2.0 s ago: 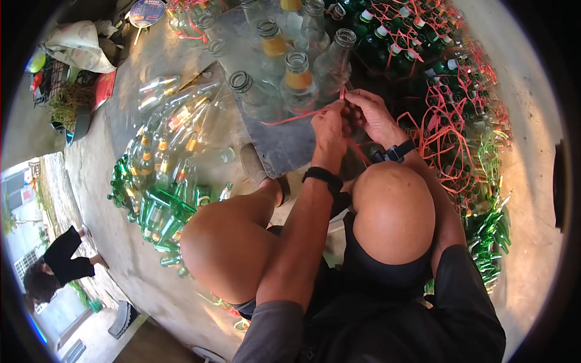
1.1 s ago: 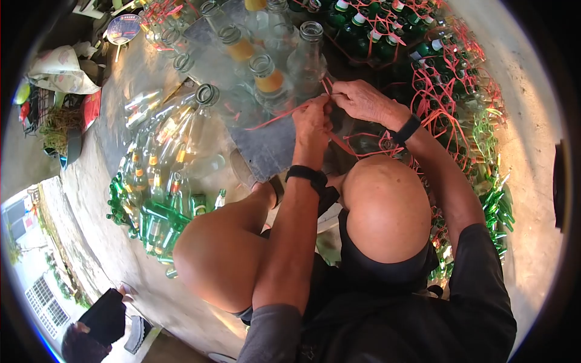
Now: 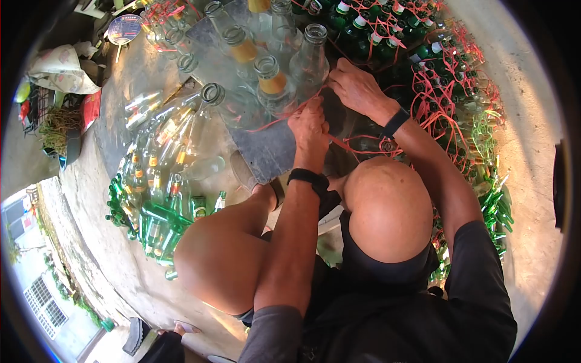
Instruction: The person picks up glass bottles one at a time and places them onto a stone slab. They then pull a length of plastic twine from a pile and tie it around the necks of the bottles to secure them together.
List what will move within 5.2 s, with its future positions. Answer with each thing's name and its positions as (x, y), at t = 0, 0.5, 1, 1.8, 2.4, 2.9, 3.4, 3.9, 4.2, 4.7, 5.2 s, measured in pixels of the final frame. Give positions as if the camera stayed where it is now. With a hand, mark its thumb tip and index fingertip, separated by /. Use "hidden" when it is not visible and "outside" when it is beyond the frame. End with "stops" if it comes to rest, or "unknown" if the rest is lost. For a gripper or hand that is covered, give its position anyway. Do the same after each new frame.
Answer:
left hand: (319, 96)/(318, 97) (319, 95)/(316, 99) (319, 96)/(317, 99) (319, 98)/(317, 100) (320, 107)/(325, 109) (320, 106)/(327, 108) (318, 104)/(319, 101) (321, 103)/(323, 102) (325, 104)/(320, 98) (322, 100)/(324, 99) (320, 103)/(324, 102)
right hand: (334, 83)/(334, 80) (330, 87)/(325, 82) (328, 88)/(325, 88) (328, 84)/(326, 83) (321, 96)/(326, 102) (322, 97)/(325, 102) (324, 99)/(323, 104) (324, 97)/(325, 102) (323, 97)/(325, 103) (324, 99)/(323, 103) (327, 100)/(327, 104)

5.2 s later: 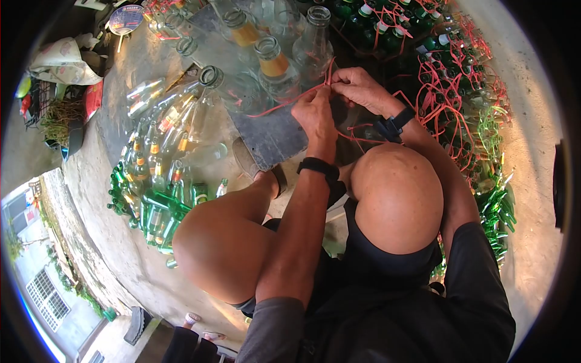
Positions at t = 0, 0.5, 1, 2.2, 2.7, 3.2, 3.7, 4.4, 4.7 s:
left hand: (324, 89)/(328, 88) (322, 87)/(319, 86) (323, 86)/(322, 86) (327, 86)/(327, 87) (321, 89)/(324, 96) (317, 91)/(320, 99) (322, 93)/(329, 104) (340, 115)/(343, 123) (337, 120)/(342, 123)
right hand: (331, 86)/(331, 91) (330, 83)/(330, 87) (333, 84)/(329, 82) (331, 83)/(331, 88) (331, 75)/(331, 83) (330, 68)/(327, 76) (334, 71)/(332, 83) (340, 88)/(341, 100) (358, 93)/(360, 106)

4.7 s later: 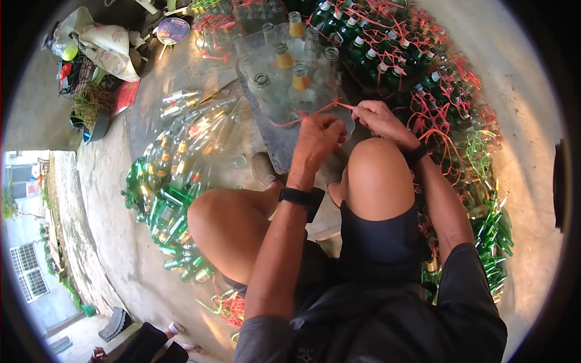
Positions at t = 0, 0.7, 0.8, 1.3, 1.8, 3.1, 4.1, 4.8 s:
left hand: (340, 122)/(344, 127) (276, 126)/(286, 123) (250, 140)/(259, 133) (199, 201)/(209, 191) (215, 248)/(218, 237) (233, 246)/(228, 237) (315, 156)/(311, 144) (321, 111)/(324, 113)
right hand: (357, 109)/(359, 120) (374, 109)/(380, 114) (378, 110)/(383, 115) (386, 126)/(388, 123) (392, 133)/(393, 132) (338, 100)/(341, 104) (377, 109)/(374, 115) (371, 129)/(371, 134)

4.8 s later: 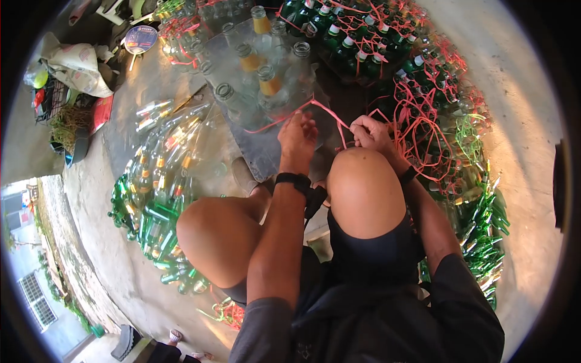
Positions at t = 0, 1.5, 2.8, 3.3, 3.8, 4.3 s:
length of red plastic twine: (314, 102) (307, 138) (396, 95) (364, 105) hidden hidden
left hand: (298, 111)/(301, 112) (297, 142)/(303, 144) (215, 152)/(212, 141) (413, 287)/(423, 273) outside outside
right hand: (353, 127)/(354, 131) (317, 106)/(314, 109) (500, 141)/(497, 136) (433, 144)/(435, 140) (393, 155)/(411, 143) (409, 149)/(415, 147)

